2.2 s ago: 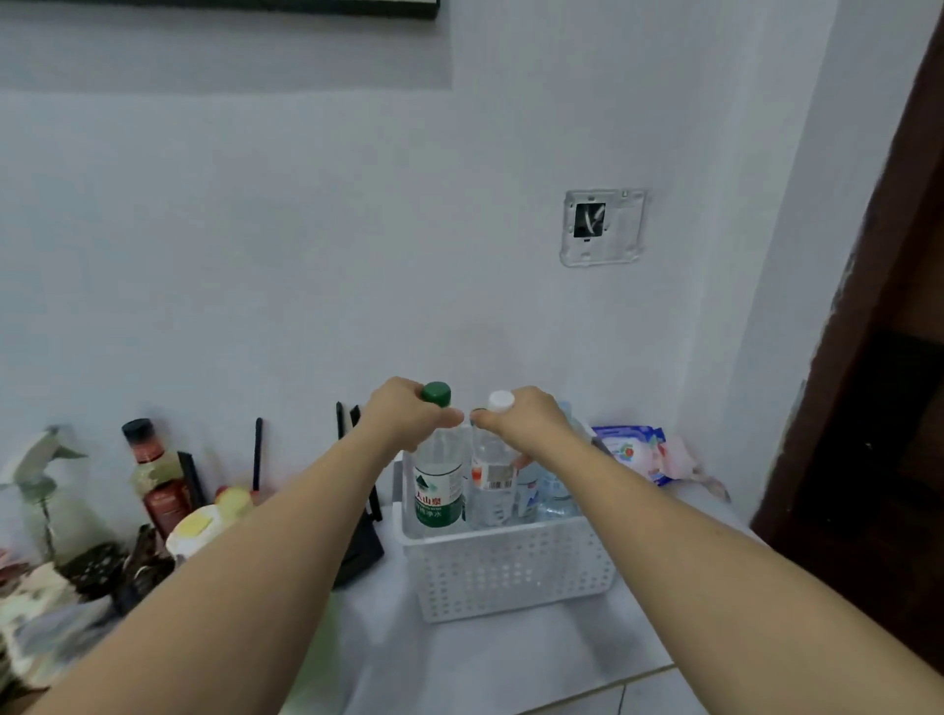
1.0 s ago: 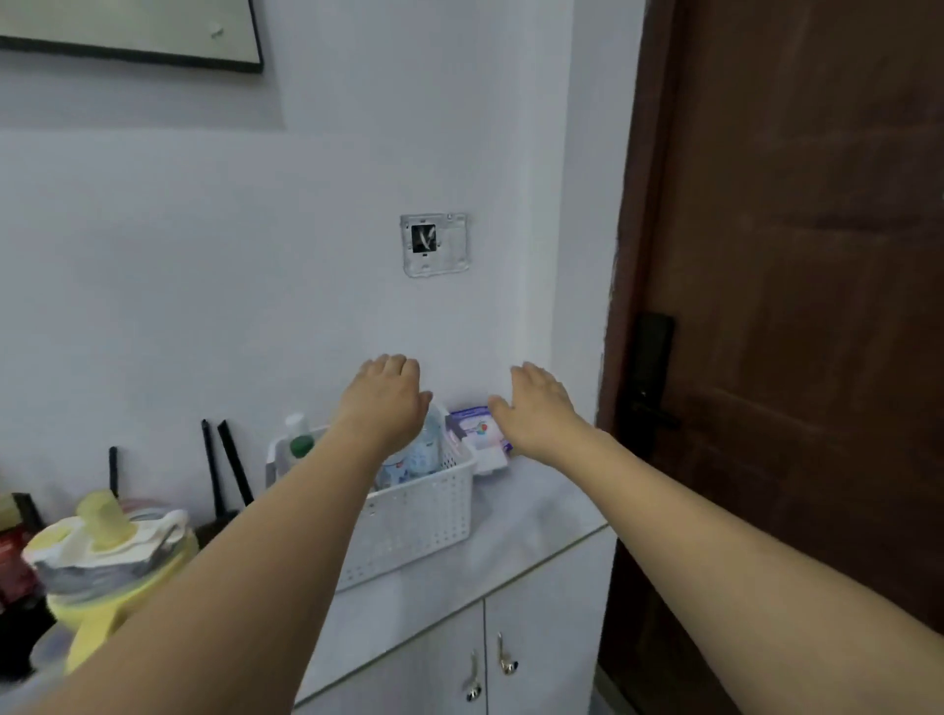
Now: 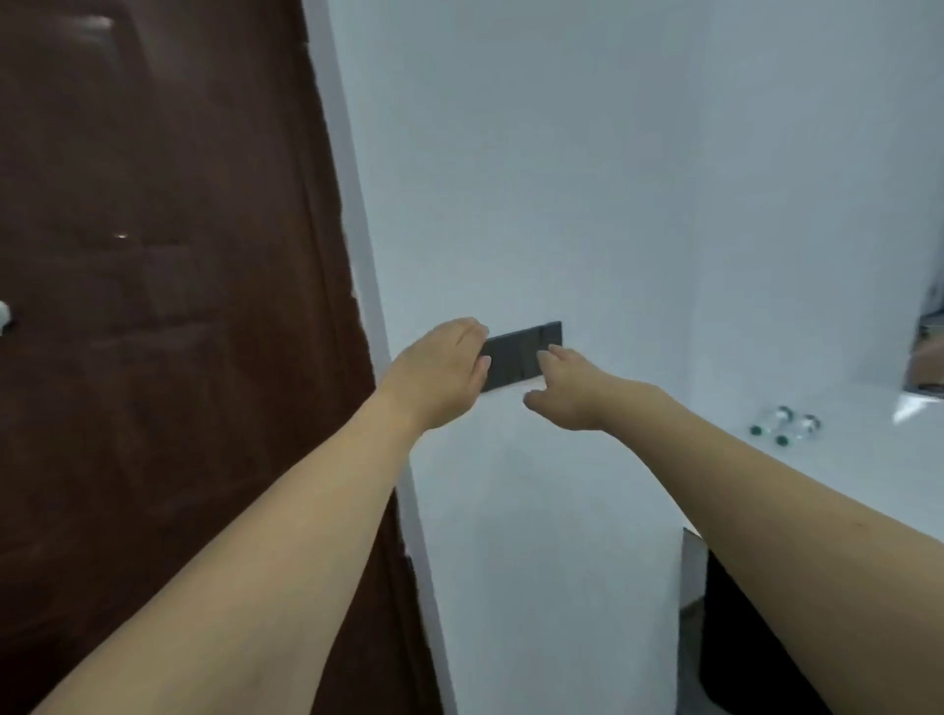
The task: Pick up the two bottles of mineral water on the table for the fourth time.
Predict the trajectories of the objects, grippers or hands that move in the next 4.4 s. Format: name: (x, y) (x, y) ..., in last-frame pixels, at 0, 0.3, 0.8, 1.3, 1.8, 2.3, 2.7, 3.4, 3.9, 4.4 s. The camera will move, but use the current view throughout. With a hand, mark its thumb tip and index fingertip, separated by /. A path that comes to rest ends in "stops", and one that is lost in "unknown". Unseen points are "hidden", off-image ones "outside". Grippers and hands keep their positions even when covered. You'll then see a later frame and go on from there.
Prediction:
left hand: (484, 353)/(482, 322) (753, 362)/(747, 323) outside outside outside outside outside outside (903, 273)/(874, 266) (852, 304)/(825, 299)
right hand: (530, 391)/(542, 357) (838, 413)/(853, 399) outside outside outside outside outside outside (942, 275)/(919, 264) (881, 310)/(855, 299)

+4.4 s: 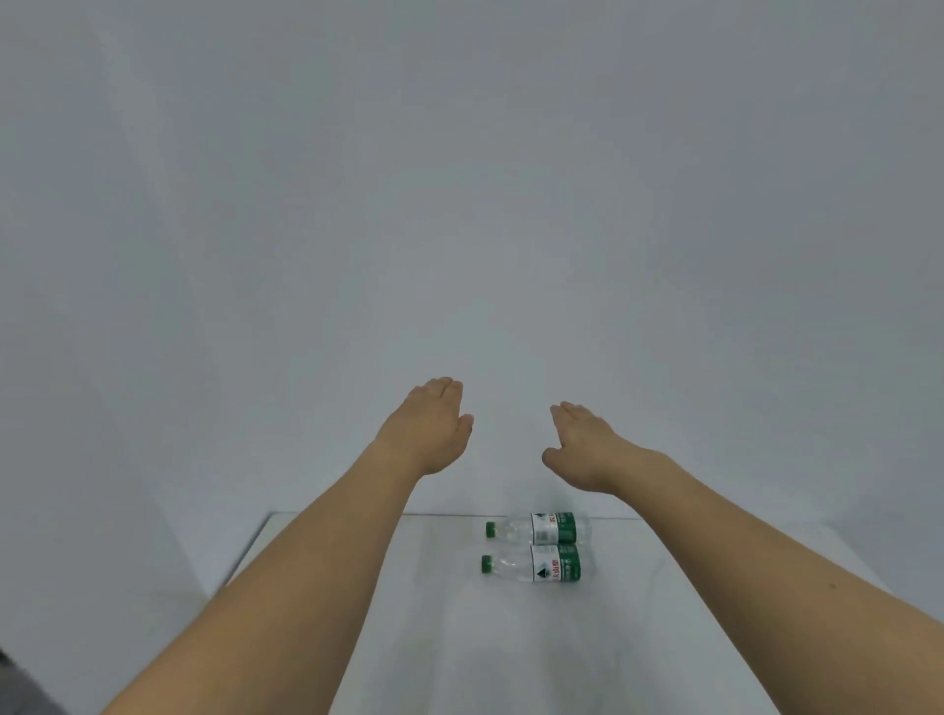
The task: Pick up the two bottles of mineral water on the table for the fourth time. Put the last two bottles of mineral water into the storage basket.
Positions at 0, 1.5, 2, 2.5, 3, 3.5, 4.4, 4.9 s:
green-capped water bottle: (538, 528) (538, 526) (475, 539) (425, 496) (196, 554) hidden hidden hidden
green-capped water bottle: (537, 565) (539, 572) (563, 555) (523, 517) (404, 520) outside outside outside
left hand: (466, 411)/(454, 382) (500, 532)/(494, 524) (482, 506)/(471, 502) (409, 410)/(392, 413) (181, 413)/(147, 419) outside unknown
right hand: (549, 446)/(557, 401) (496, 586)/(502, 567) (551, 507)/(553, 512) (503, 446)/(506, 459) (351, 430)/(357, 441) outside outside outside

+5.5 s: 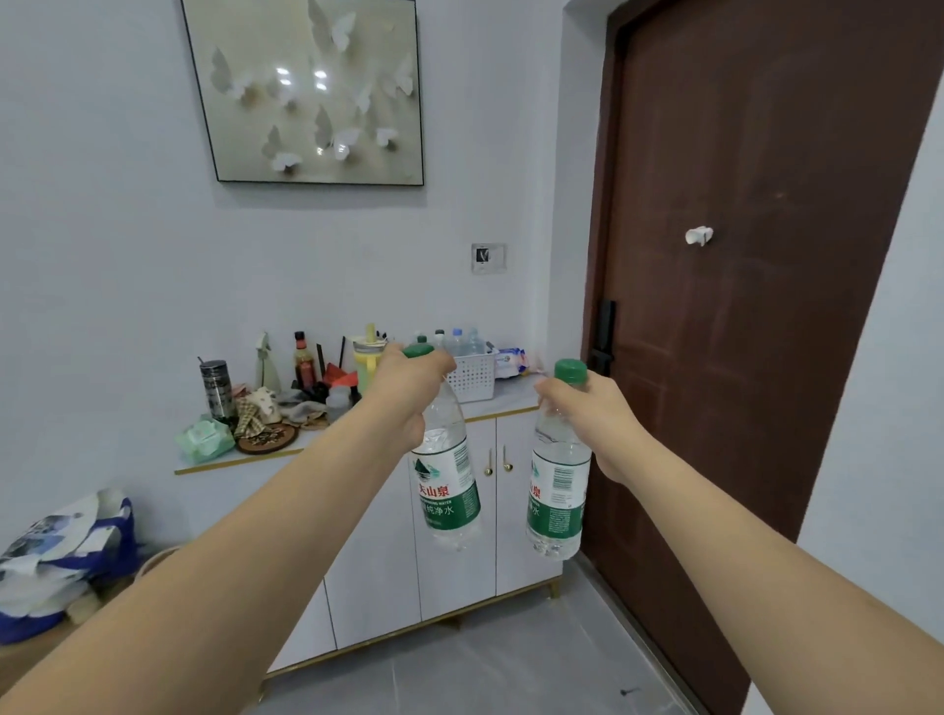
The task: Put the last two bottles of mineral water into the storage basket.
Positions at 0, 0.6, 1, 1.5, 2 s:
green-capped water bottle: (443, 453) (437, 362) (439, 336) (448, 302) (461, 328)
green-capped water bottle: (561, 463) (496, 370) (485, 349) (478, 308) (478, 330)
left hand: (451, 360)/(431, 351) (440, 308)/(426, 306) (442, 293)/(433, 293) (451, 272)/(445, 270) (466, 308)/(461, 307)
right hand: (538, 379)/(538, 384) (486, 316)/(489, 319) (483, 300)/(492, 303) (475, 273)/(481, 273) (471, 311)/(475, 311)

